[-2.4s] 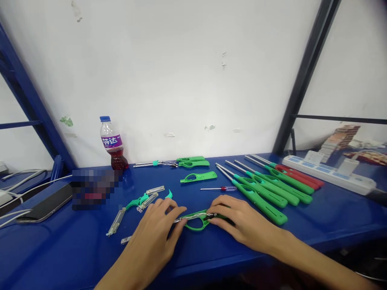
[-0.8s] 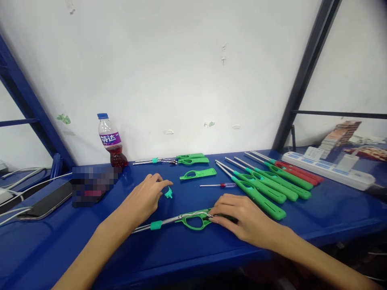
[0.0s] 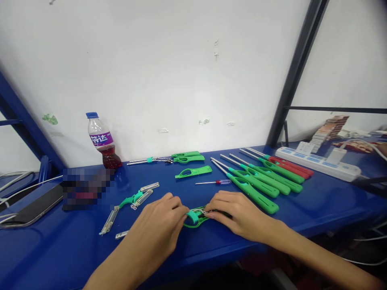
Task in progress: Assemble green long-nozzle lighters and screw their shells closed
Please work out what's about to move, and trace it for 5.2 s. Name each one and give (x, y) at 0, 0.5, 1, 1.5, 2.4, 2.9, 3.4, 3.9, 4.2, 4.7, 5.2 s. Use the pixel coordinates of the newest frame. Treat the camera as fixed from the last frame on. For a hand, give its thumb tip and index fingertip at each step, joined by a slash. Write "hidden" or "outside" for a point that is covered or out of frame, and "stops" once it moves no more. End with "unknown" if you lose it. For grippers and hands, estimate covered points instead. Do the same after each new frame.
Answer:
left hand: (180, 213)/(188, 219) (175, 217)/(185, 222) (182, 213)/(185, 221) (181, 210)/(189, 215) (186, 211)/(194, 213) (186, 212)/(193, 215) (185, 214)/(197, 200) (186, 216)/(198, 203) (185, 216)/(199, 204) (188, 212)/(195, 212) (177, 213)/(194, 211)
right hand: (208, 216)/(203, 216) (207, 216)/(203, 215) (208, 218)/(205, 215) (208, 216)/(206, 214) (209, 215)/(210, 216) (208, 218)/(213, 218) (208, 219)/(214, 219) (207, 222)/(214, 220) (208, 224)/(214, 221) (206, 219)/(211, 215) (204, 218)/(209, 215)

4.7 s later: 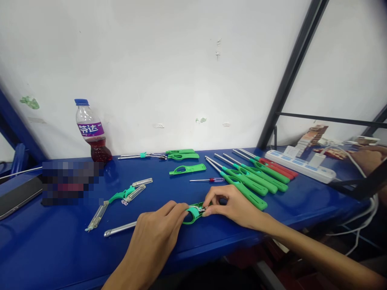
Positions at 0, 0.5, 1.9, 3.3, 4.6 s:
left hand: (182, 208)/(188, 208) (170, 209)/(188, 207) (170, 209)/(189, 206) (189, 215)/(191, 209) (188, 215)/(190, 218)
right hand: (200, 214)/(205, 211) (198, 214)/(203, 211) (199, 212)/(201, 211) (199, 213)/(200, 215) (202, 220)/(199, 221)

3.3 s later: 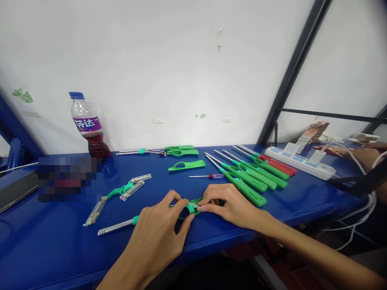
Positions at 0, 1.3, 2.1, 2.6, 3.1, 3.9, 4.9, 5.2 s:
left hand: (187, 211)/(190, 205) (187, 210)/(189, 214) (163, 205)/(168, 205) (157, 209)/(166, 209) (158, 209)/(168, 211) (166, 210)/(171, 216) (162, 209)/(174, 217) (165, 214)/(174, 219)
right hand: (198, 209)/(199, 211) (201, 216)/(198, 217) (200, 212)/(194, 210) (198, 220)/(193, 208) (197, 218)/(193, 209) (197, 221)/(195, 208) (199, 222)/(183, 211) (199, 221)/(184, 211)

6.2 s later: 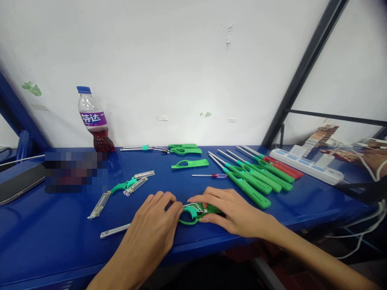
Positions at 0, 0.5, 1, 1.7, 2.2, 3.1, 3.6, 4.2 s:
clear lighter fuel tank: (136, 186) (136, 186) (136, 186) (136, 186) (141, 185) (221, 187) (221, 187) (219, 192)
left hand: (175, 207)/(182, 212) (180, 205)/(183, 212) (177, 206)/(183, 210) (145, 190)/(148, 187) (135, 184)/(135, 188) (120, 188)/(120, 193) (129, 189)/(126, 196) (195, 185)/(191, 190)
right hand: (200, 222)/(189, 202) (201, 222)/(190, 208) (201, 222)/(191, 209) (206, 211)/(195, 205) (209, 209)/(198, 208) (221, 193)/(214, 178) (221, 193)/(214, 180) (220, 199)/(210, 183)

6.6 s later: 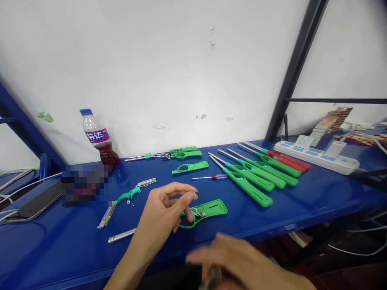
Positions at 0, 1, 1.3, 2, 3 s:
left hand: (199, 191)/(197, 192) (206, 194)/(200, 194) (205, 195)/(199, 194) (205, 199)/(196, 198) (202, 194)/(200, 189)

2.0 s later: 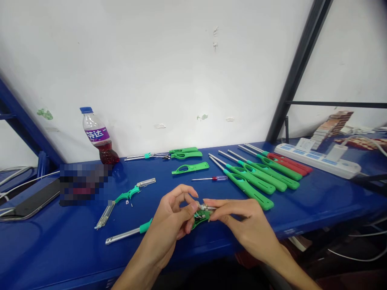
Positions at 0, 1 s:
left hand: (207, 200)/(197, 200) (203, 195)/(201, 190)
right hand: (213, 211)/(207, 220) (216, 208)/(208, 210)

